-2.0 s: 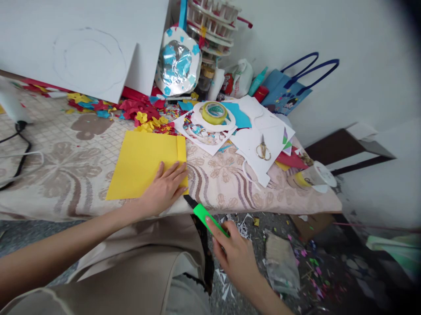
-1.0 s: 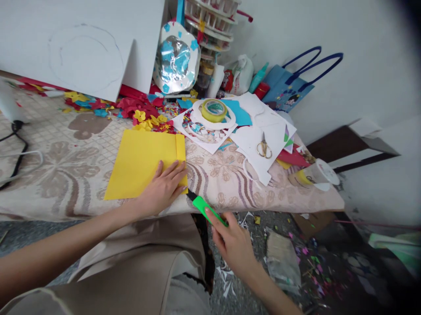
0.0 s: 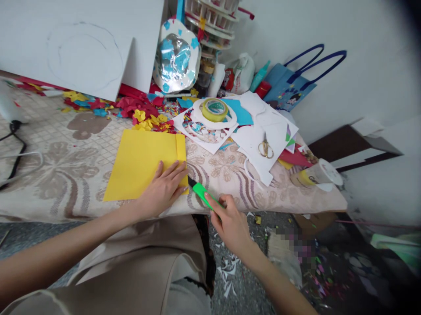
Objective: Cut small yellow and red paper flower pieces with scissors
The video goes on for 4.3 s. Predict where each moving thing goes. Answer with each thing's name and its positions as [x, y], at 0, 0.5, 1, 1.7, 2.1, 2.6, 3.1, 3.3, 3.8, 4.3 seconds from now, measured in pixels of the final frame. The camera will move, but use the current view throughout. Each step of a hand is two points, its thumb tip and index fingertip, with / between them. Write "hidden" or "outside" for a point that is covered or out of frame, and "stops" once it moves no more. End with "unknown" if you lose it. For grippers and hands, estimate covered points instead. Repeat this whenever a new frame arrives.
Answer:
green utility knife: [203, 194] [201, 185] [199, 176] [196, 163] [193, 151] [195, 148] [200, 150] stops
yellow paper sheet: [143, 164] [143, 164] [143, 164] [143, 164] [143, 164] [143, 164] [143, 168] [142, 168] [140, 168] [223, 103]
yellow paper strip: hidden hidden hidden hidden hidden hidden [170, 212] [170, 210] [177, 191] [162, 149]
left hand: [185, 187]/[190, 172] [185, 187]/[190, 171] [186, 187]/[190, 170] [185, 186]/[190, 170] [185, 187]/[191, 171] [184, 191]/[189, 173] [163, 212]/[182, 203] [159, 221]/[178, 212] [156, 222]/[175, 215] [149, 149]/[163, 141]
right hand: [214, 212]/[206, 194] [211, 201]/[204, 184] [210, 192]/[202, 176] [207, 177]/[200, 163] [204, 162]/[198, 150] [206, 159]/[202, 147] [188, 160]/[183, 149] [173, 149]/[174, 140] [173, 149]/[177, 141] [242, 118]/[245, 123]

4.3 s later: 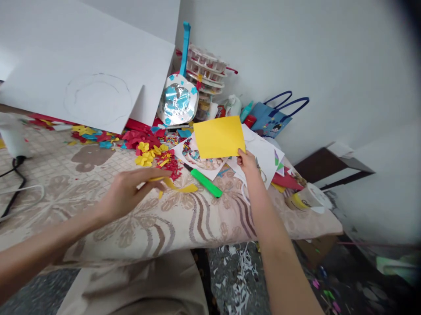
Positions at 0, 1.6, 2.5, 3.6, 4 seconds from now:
green utility knife: [205, 181] [231, 157] [240, 146] [228, 161] [228, 161]
yellow paper strip: [169, 183] [160, 143] [153, 158] [188, 150] [190, 159]
left hand: [157, 183]/[170, 175] [151, 143]/[155, 141] [147, 145]/[161, 156] [165, 167]/[171, 158] [169, 171]/[172, 164]
right hand: [236, 148]/[240, 152] [234, 161]/[229, 164] [235, 156]/[238, 147] [200, 151]/[193, 143] [179, 170]/[174, 155]

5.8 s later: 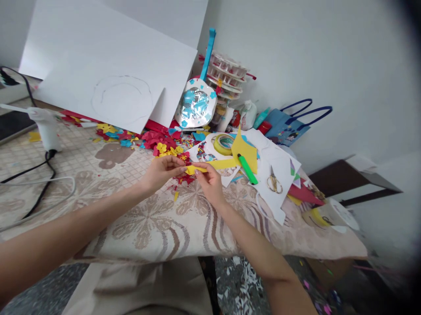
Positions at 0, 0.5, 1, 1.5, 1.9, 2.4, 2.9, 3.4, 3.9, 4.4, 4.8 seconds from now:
yellow paper strip: [212, 165] [208, 165] [198, 168] [199, 168] [199, 169] [200, 169] [202, 169] [200, 169] [198, 170] [201, 171] [203, 170]
left hand: [189, 169]/[184, 166] [187, 166]/[182, 164] [189, 169]/[185, 166] [190, 172]/[187, 170] [189, 172]/[186, 172] [190, 172]/[186, 175] [189, 172]/[186, 174] [189, 167]/[186, 174] [190, 171]/[184, 176] stops
right hand: [197, 172]/[193, 165] [196, 175]/[195, 171] [188, 175]/[187, 175] [191, 174]/[190, 175] [191, 174]/[190, 176] [190, 174]/[190, 177] [190, 175]/[189, 179] [190, 174]/[190, 178] [195, 170]/[190, 176] [189, 175]/[188, 175] [188, 177]/[185, 175]

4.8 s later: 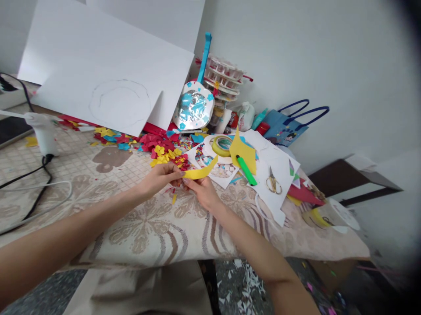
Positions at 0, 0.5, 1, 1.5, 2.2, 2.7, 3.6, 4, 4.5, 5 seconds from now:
gold-handled scissors: [272, 181] [272, 181] [272, 181] [274, 178] [267, 168] [222, 169] [206, 211] [197, 203] [194, 199] [193, 199]
right hand: [186, 179]/[183, 178] [190, 175]/[189, 175] [188, 176]/[187, 179] [269, 180]/[272, 177] [257, 178]/[261, 173] [203, 176]/[211, 176] [207, 212]/[197, 223] [195, 202]/[192, 216] [192, 198]/[190, 212] [193, 199]/[189, 212]

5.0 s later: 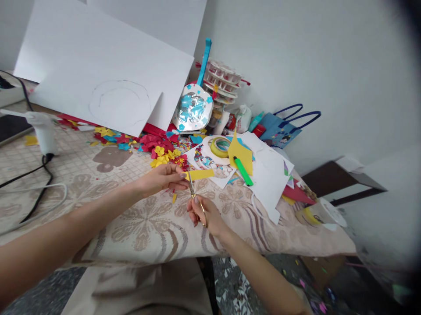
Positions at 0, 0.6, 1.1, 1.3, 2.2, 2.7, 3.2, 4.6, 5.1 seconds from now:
yellow paper strip: [199, 174] [199, 175] [199, 175] [199, 175] [202, 172] [201, 177] [200, 180] [224, 171] [224, 171]
gold-handled scissors: [194, 198] [194, 198] [194, 197] [194, 198] [196, 194] [222, 178] hidden [225, 184] [225, 184]
small yellow paper piece: hidden hidden hidden hidden [185, 175] [181, 169] [181, 168] [183, 174] [182, 174]
left hand: [188, 176]/[183, 178] [189, 176]/[183, 179] [189, 176]/[184, 178] [189, 176]/[184, 178] [187, 174]/[181, 175] [181, 168]/[178, 171] [181, 166]/[177, 169] [186, 172]/[180, 177] [184, 171]/[180, 174]
right hand: [193, 198]/[189, 211] [193, 198]/[189, 212] [193, 197]/[190, 211] [193, 197]/[190, 211] [193, 192]/[194, 206] [224, 184]/[228, 185] [216, 180]/[207, 174] [183, 175]/[185, 179] [184, 176]/[186, 180]

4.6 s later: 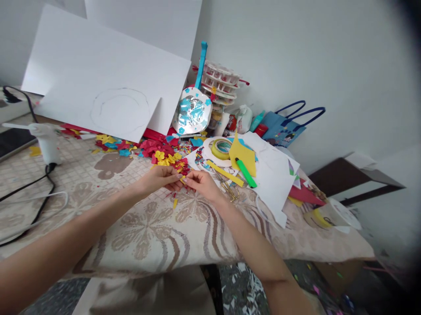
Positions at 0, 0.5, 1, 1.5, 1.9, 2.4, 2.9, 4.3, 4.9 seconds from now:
left hand: [185, 176]/[180, 182] [183, 176]/[180, 178] [183, 180]/[182, 179] [182, 181]/[183, 176] [185, 179]/[182, 176] [185, 176]/[182, 177] [185, 178]/[182, 178] [185, 178]/[180, 174] [185, 178]/[180, 173]
right hand: [183, 180]/[185, 184] [183, 181]/[186, 184] [184, 180]/[187, 175] [192, 179]/[188, 176] [188, 179]/[188, 175] [188, 177]/[189, 177] [189, 175]/[190, 173] [188, 177]/[190, 174] [185, 180]/[187, 181]

